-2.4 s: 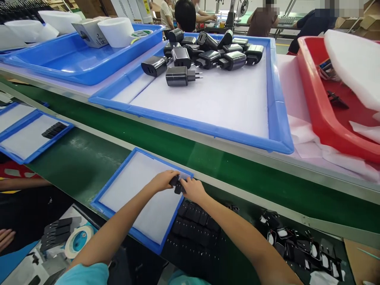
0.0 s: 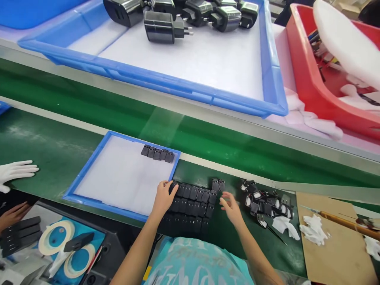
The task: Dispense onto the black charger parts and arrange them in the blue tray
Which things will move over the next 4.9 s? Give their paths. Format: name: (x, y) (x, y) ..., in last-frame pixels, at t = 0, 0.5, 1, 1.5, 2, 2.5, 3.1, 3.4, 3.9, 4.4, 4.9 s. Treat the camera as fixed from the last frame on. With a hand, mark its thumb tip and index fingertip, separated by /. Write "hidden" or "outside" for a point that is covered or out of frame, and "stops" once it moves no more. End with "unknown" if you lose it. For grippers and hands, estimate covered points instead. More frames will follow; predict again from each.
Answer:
row of black chargers: (193, 192) (196, 193) (196, 193) (164, 174) (149, 170) (149, 170) (153, 170) (151, 170) (146, 171) (149, 166) (153, 164)
black charger: hidden hidden hidden (145, 175) (129, 170) (130, 185) (141, 199) (128, 193) (120, 172) (130, 162) (131, 161)
left hand: (177, 185)/(173, 181) (188, 182)/(180, 184) (185, 180)/(179, 183) (146, 163)/(144, 173) (131, 154)/(129, 163) (123, 171)/(117, 164) (146, 205)/(144, 190) (127, 200)/(131, 186) (123, 168)/(118, 161) (133, 158)/(132, 156) (127, 161)/(118, 157)
right hand: (222, 195)/(221, 192) (214, 195)/(215, 192) (212, 196)/(214, 190) (177, 176)/(183, 172) (158, 171)/(165, 162) (164, 174)/(165, 164) (168, 175)/(171, 163) (168, 175)/(167, 160) (148, 179)/(145, 165) (143, 170)/(143, 162) (166, 174)/(170, 155)

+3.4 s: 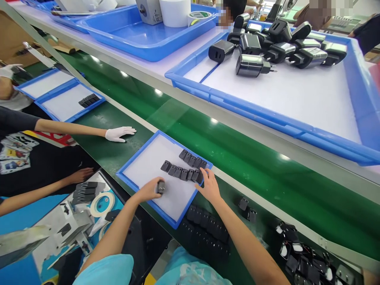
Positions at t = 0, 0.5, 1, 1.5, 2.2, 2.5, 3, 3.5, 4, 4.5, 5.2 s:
black charger: (161, 188) (159, 167) (169, 161) stops
black charger: hidden hidden hidden (205, 178) (201, 178) (167, 172) (163, 168) stops
pair of black chargers: (248, 210) (248, 210) (248, 210) (248, 210) (240, 208) (240, 215) (186, 196) (175, 179) stops
bunch of black chargers: (196, 216) (196, 216) (196, 216) (196, 216) (196, 216) (196, 216) (196, 216) (196, 216) (196, 216) (200, 218) (204, 218)
left hand: (159, 194)/(164, 182) (162, 164)/(159, 157) (172, 158)/(170, 155) (169, 160)/(163, 154) (200, 182)/(206, 175) (169, 178)/(172, 167) (161, 173)/(167, 159) (176, 191)/(175, 187) (187, 218)/(200, 204) (193, 223)/(203, 208) (205, 229)/(213, 209)
right hand: (197, 184)/(200, 169) (179, 181)/(180, 167) (176, 171)/(178, 163) (198, 182)/(205, 165) (241, 218)/(238, 197) (242, 224)/(238, 205) (186, 202)/(185, 188) (207, 200)/(206, 187) (240, 250)/(230, 221) (227, 241)/(222, 220) (218, 232)/(221, 215)

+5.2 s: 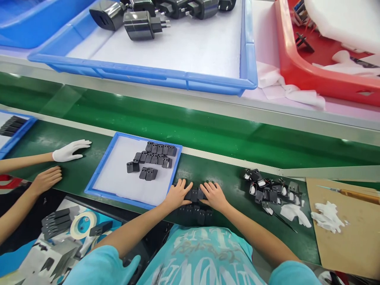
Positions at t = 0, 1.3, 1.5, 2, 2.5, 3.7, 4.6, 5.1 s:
bunch of black chargers: (189, 194) (133, 181) (133, 181) (124, 181) stops
bunch of black chargers: (202, 194) (192, 182) (160, 183) (156, 176) stops
bunch of black chargers: (186, 213) (186, 213) (186, 213) (186, 213) (185, 213) (150, 192) (146, 184) (146, 184)
left hand: (190, 202)/(192, 183) (137, 187)/(138, 176) (138, 186)/(139, 175) (139, 191)/(137, 179) (176, 230)/(182, 208) (155, 196)/(156, 185) (196, 231)/(203, 210) unknown
right hand: (201, 200)/(200, 186) (188, 188)/(190, 175) (160, 191)/(162, 177) (153, 182)/(154, 172) (189, 193)/(182, 183) (190, 200)/(186, 191) (212, 198)/(205, 193) unknown

